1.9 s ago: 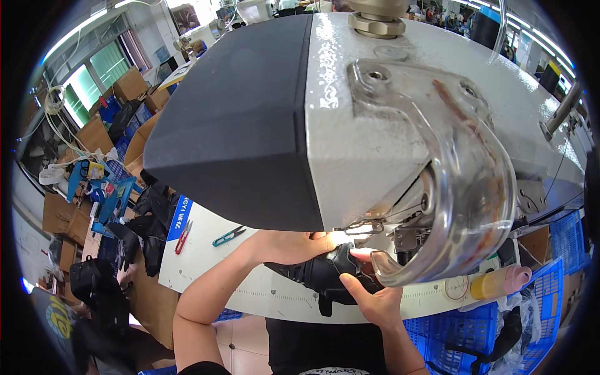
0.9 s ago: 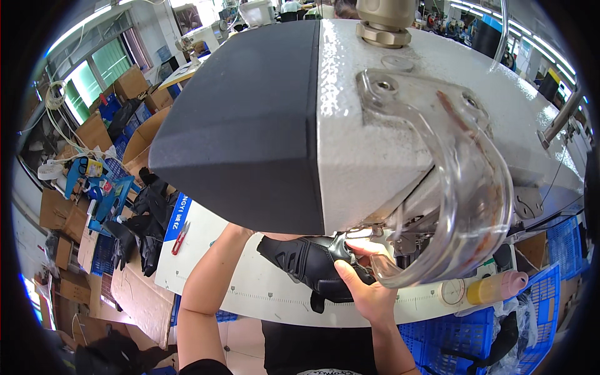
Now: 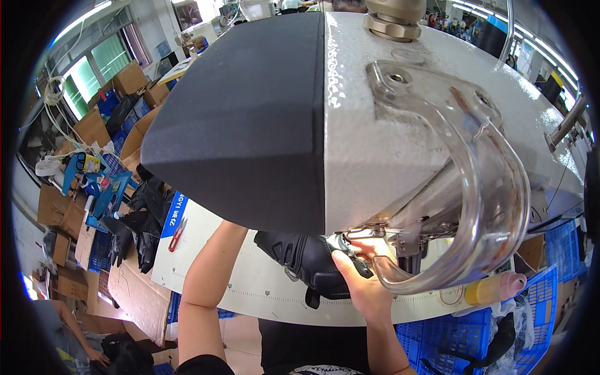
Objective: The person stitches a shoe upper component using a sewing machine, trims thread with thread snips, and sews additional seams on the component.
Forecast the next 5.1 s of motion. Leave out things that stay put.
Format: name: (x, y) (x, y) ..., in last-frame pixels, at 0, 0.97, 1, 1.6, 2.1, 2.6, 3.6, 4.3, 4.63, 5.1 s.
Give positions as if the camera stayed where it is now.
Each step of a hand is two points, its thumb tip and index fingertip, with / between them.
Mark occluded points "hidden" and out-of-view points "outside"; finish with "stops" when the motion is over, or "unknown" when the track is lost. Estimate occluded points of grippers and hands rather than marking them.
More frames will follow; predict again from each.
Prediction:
black shoe upper: (314, 264) (340, 271) (340, 270) (337, 266) (328, 265) (319, 256) (322, 262) (324, 262) (332, 262) (305, 250)
left hand: (316, 205)/(311, 201) (330, 275)/(326, 253) (330, 274)/(325, 253) (317, 262)/(320, 237) (345, 296)/(336, 260) (330, 282)/(351, 260) (311, 260)/(330, 244) (312, 259)/(331, 240) (320, 263)/(335, 242) (331, 278)/(346, 251)
right hand: (339, 256)/(352, 240) (381, 243)/(392, 229) (378, 245)/(391, 231) (365, 246)/(372, 243) (359, 251)/(361, 242) (382, 203)/(378, 193) (361, 232)/(360, 225) (362, 234)/(362, 229) (370, 232)/(370, 229) (377, 216)/(377, 215)

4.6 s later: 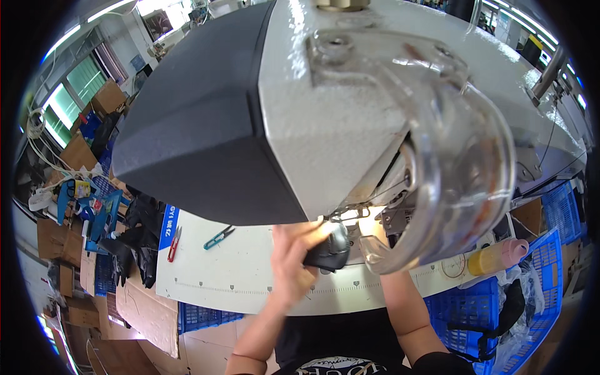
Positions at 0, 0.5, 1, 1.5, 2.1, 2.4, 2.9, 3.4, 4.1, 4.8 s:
black shoe upper: (327, 249) (299, 240) (324, 248) (310, 234) (315, 238) (315, 237) (314, 234) (314, 233) (320, 248) (308, 245)
left hand: (315, 252)/(326, 229) (328, 266)/(339, 236) (308, 249)/(325, 228) (302, 223)/(309, 216) (304, 234)/(310, 225) (306, 233)/(312, 222) (306, 226)/(308, 220) (302, 226)/(304, 225) (306, 241)/(319, 231) (301, 235)/(314, 224)
right hand: (362, 214)/(362, 211) (366, 197)/(367, 196) (364, 211)/(366, 212) (347, 219)/(349, 222) (350, 219)/(352, 216) (352, 219)/(352, 215) (358, 224)/(358, 218) (368, 219)/(368, 210) (358, 226)/(345, 221) (359, 230)/(348, 224)

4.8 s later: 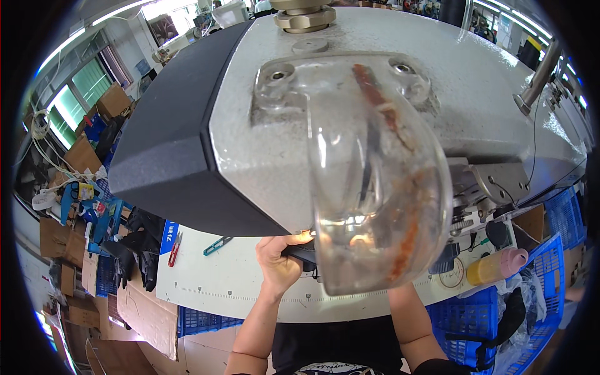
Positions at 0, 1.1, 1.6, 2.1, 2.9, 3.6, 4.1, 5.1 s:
black shoe upper: (302, 254) (306, 246) (304, 246) (303, 241) (224, 246) (325, 290) (317, 279) (317, 278)
left hand: (296, 244)/(309, 234) (294, 241)/(298, 236) (296, 231)/(296, 231) (292, 230)/(300, 225) (192, 243)/(175, 208) (312, 235)/(314, 211) (310, 226)/(309, 217) (297, 216)/(302, 206)
right hand: (350, 241)/(342, 234) (349, 241)/(357, 225) (354, 238)/(362, 223) (326, 241)/(339, 226) (279, 280)/(272, 270) (342, 259)/(340, 259) (333, 254)/(336, 246) (331, 245)/(336, 246)

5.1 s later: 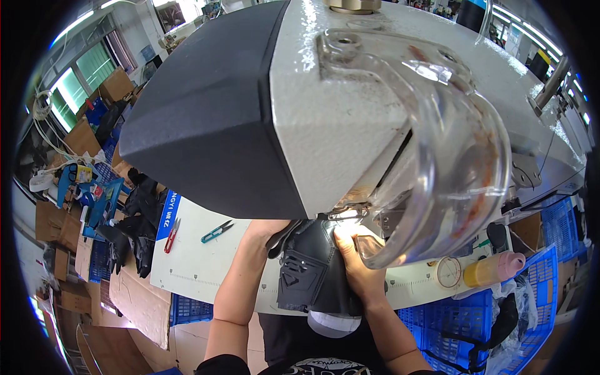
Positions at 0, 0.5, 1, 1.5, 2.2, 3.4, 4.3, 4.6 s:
black shoe upper: (317, 270) (319, 266) (340, 281) (340, 278) (339, 281) (341, 276) stops
teal thread snips: (217, 232) (217, 232) (217, 232) (225, 267) (240, 292) (260, 321) (284, 325) (287, 324)
left hand: (300, 206)/(305, 198) (242, 212)/(239, 195) (215, 268)/(219, 255) (226, 272)/(225, 261) (242, 290)/(242, 274) (257, 321)/(260, 307) (283, 329)/(278, 324) (290, 328)/(282, 325)
right hand: (335, 236)/(339, 238) (335, 234)/(335, 238) (307, 332)/(311, 313) (318, 328)/(316, 313) (315, 330)/(314, 316) (324, 319)/(324, 314) (326, 319)/(324, 322) (325, 318)/(325, 320)

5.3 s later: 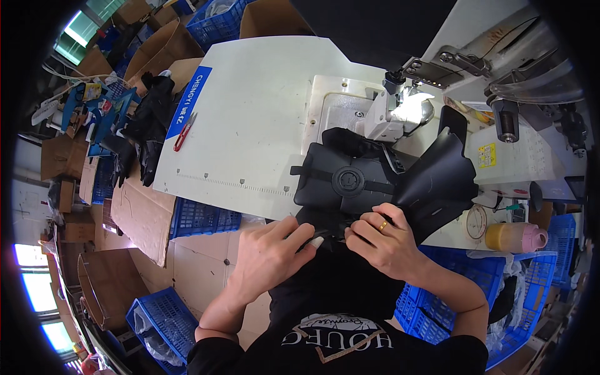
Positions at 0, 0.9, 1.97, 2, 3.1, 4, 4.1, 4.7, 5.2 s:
black shoe upper: (380, 184) (377, 184) (375, 190) (376, 191) (349, 217) outside (235, 3) hidden hidden
teal thread snips: (317, 234) (310, 231) (296, 137) (290, 136) (238, 135) stops
black shoe upper: (148, 141) (148, 141) (148, 141) (148, 141) (148, 141) (148, 141) (148, 141) (151, 145) (94, 158)
left hand: (310, 244)/(307, 234) (297, 243)/(300, 229) (306, 143)/(305, 135) (303, 140)/(303, 132) (264, 191)/(258, 160) (218, 31)/(223, 27) (222, 49)/(224, 38) (158, 177)/(149, 159) (87, 203)/(78, 184)
right hand: (356, 237)/(356, 240) (357, 235)/(357, 240) (366, 248)/(362, 242) (366, 249)/(361, 240) (385, 244)/(427, 217) outside outside (115, 248)/(143, 270) outside

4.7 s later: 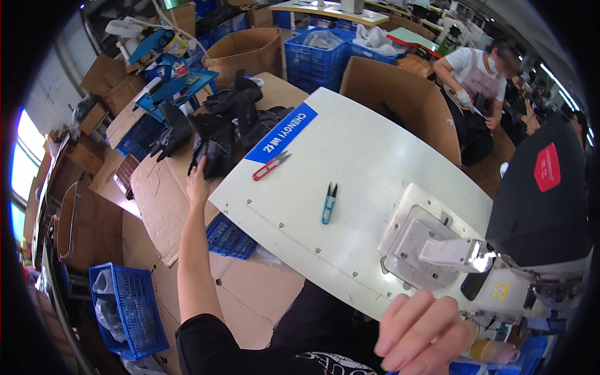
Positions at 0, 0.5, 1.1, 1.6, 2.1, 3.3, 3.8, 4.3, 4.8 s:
black shoe upper: (215, 145) (177, 140) (417, 317) (452, 323) (443, 299) (431, 291) (435, 293) (430, 291) (427, 288)
left hand: (204, 179)/(204, 156) (135, 177)/(138, 153) (380, 280)/(415, 290) (436, 284)/(437, 260) (442, 240)/(437, 240) (445, 209)/(442, 207) (448, 210)/(441, 202) (448, 204)/(438, 189) (433, 244)/(419, 198)
right hand: (427, 371)/outside outside (370, 353)/(390, 340) (455, 309)/(455, 292) (454, 287)/(451, 285) (445, 276)/(446, 271) (448, 283)/(453, 279) (443, 277)/(443, 277) (443, 283)/(445, 276)

